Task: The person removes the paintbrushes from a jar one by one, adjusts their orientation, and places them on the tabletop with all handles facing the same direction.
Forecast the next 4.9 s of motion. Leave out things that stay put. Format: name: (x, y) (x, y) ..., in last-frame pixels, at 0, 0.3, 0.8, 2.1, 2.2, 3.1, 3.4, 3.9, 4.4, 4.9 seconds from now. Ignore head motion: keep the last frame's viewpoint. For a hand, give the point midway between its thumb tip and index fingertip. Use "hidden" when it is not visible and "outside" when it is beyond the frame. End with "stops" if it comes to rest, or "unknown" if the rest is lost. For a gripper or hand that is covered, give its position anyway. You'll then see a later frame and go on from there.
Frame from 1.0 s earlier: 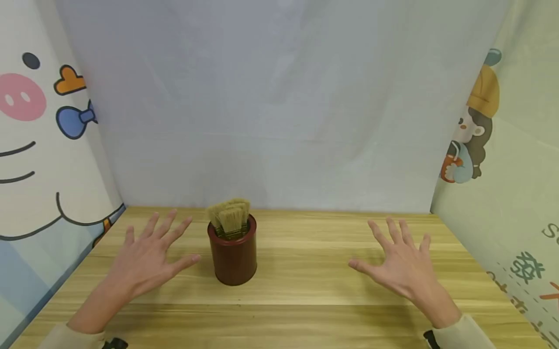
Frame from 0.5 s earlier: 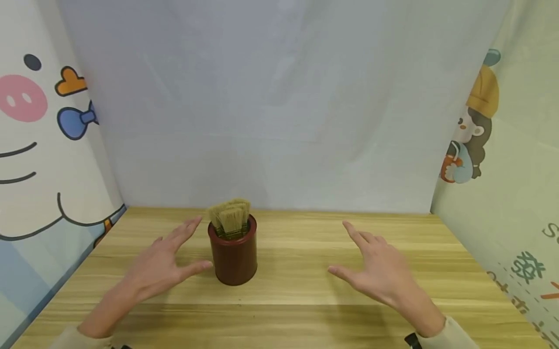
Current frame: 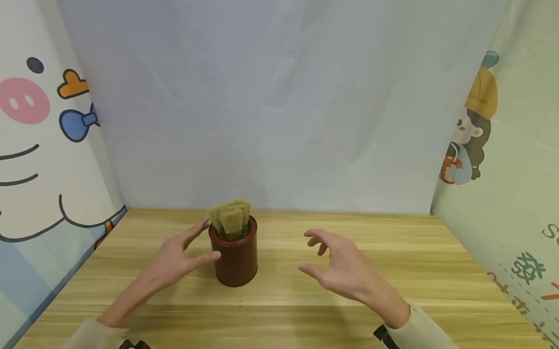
yellow-handled paintbrush: (234, 233) (234, 233) (234, 233) (225, 233) (228, 234) (233, 234) (235, 230) (239, 210) (252, 183) (285, 199)
right hand: (296, 246) (273, 241) (247, 227) (228, 222) (229, 222) (235, 217) (235, 209) (238, 183) (254, 156) (285, 173)

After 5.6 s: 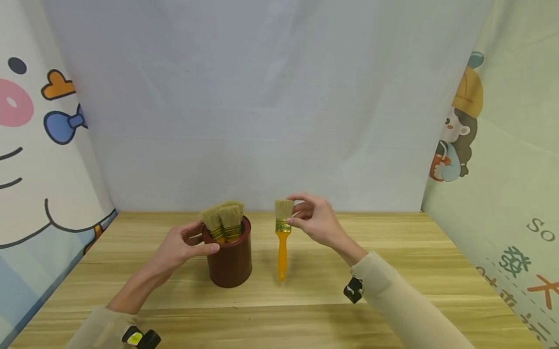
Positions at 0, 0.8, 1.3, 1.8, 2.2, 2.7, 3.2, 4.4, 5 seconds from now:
yellow-handled paintbrush: (283, 237) (278, 249) (278, 255) (277, 259) (276, 262) (275, 266) stops
right hand: (282, 209) (279, 220) (278, 223) (277, 229) (277, 233) (274, 237) (272, 238) (273, 238) (278, 231)

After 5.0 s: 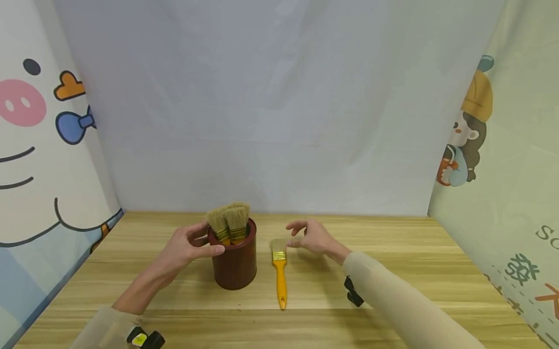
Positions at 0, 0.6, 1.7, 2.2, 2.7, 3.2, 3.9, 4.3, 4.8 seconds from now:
right hand: (284, 233) (278, 230) (248, 225) (240, 222) (238, 223) (235, 221) (238, 219) (240, 215) (238, 212)

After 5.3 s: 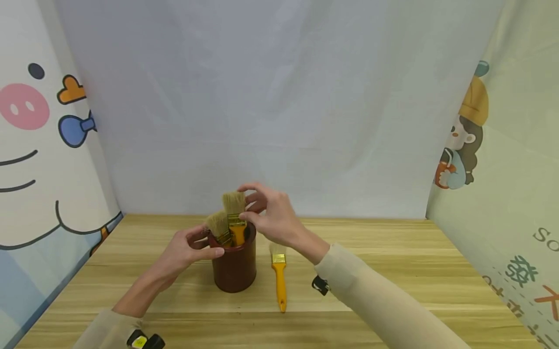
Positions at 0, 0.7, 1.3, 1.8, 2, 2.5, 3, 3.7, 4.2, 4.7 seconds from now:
yellow-handled paintbrush: (238, 227) (242, 204) (260, 196) (273, 212) (279, 220) (291, 238) (298, 252) (299, 262) (299, 266) (299, 268)
right hand: (237, 202) (245, 177) (263, 168) (275, 184) (279, 192) (290, 210) (296, 223) (299, 231) (300, 234) (299, 239)

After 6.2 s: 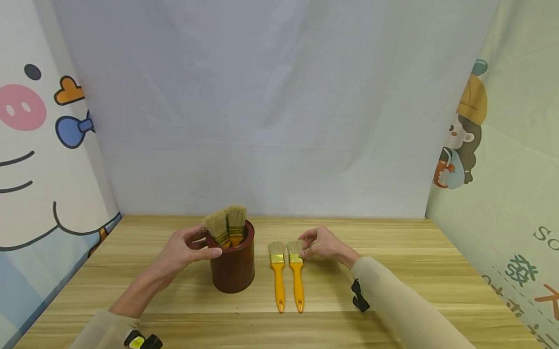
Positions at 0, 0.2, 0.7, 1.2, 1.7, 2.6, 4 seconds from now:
right hand: (295, 244) (294, 244) (294, 244) (295, 240) (285, 229) (254, 226) (237, 215)

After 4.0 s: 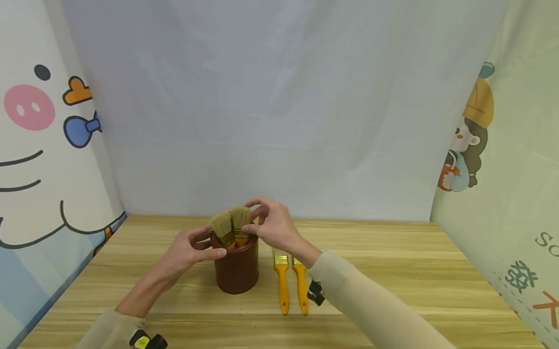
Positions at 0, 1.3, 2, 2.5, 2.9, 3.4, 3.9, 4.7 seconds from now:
yellow-handled paintbrush: (242, 233) (243, 230) (243, 221) (246, 200) (254, 191) (272, 199) (288, 224) (314, 243)
right hand: (242, 216) (241, 204) (242, 192) (248, 171) (257, 162) (274, 170) (290, 194) (312, 213)

